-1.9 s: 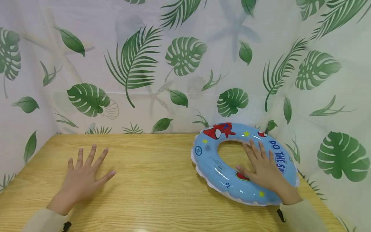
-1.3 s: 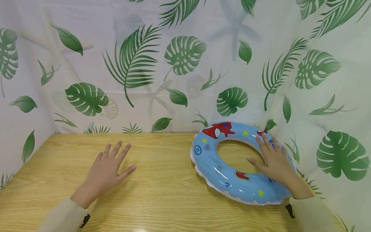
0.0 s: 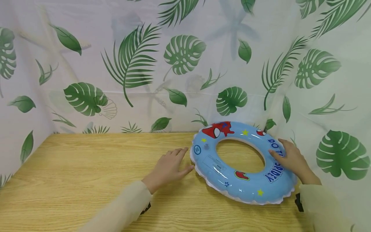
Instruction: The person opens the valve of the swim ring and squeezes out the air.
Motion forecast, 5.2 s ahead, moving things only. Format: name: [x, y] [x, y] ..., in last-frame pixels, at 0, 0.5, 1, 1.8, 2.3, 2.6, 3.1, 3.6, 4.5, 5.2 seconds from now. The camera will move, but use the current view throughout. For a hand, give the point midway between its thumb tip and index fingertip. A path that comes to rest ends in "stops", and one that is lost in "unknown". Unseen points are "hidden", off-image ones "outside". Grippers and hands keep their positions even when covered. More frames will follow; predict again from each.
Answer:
blue Spider-Man inflatable swim ring: [243, 163] [244, 163] [244, 163] [236, 164] [227, 165] [219, 166] [206, 166] [190, 166] [176, 167] [173, 165]
left hand: [196, 153] [205, 153] unknown
right hand: [272, 142] [271, 145] [271, 146] [264, 148] [255, 147] [249, 148] [238, 148] [226, 150] [214, 152] [210, 148]

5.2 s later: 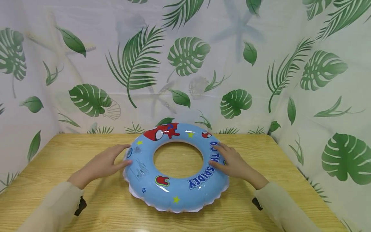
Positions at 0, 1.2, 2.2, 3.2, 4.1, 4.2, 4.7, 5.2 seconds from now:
left hand: [142, 151] [150, 148] [150, 150] stops
right hand: [214, 151] [176, 142] [158, 151] [154, 150] stops

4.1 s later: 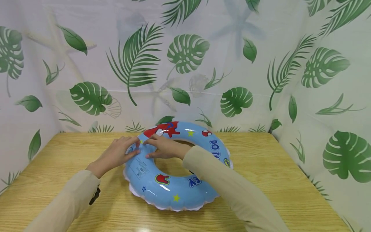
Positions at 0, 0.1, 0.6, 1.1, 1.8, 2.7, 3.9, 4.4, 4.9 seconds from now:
right hand: [154, 148] [154, 149] [154, 149] [154, 149] [168, 144] [202, 141] [204, 145] [204, 145] unknown

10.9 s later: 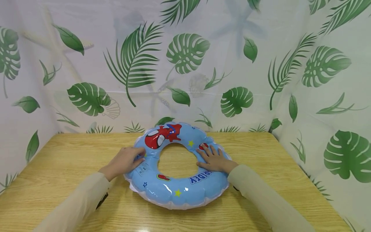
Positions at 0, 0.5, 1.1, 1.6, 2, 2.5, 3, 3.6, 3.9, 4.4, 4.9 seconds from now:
left hand: [154, 155] [154, 154] [154, 153] [161, 156] [163, 161] [165, 163] [165, 165] stops

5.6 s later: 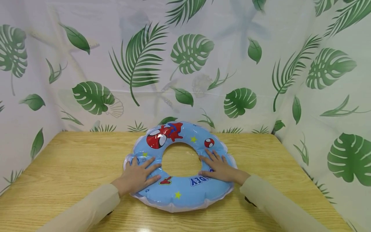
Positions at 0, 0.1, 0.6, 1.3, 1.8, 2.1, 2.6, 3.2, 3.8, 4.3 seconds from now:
left hand: [169, 166] [169, 166] [167, 162] [192, 186] [194, 196] unknown
right hand: [204, 159] [205, 158] [208, 147] [203, 144] [201, 146] [201, 146] unknown

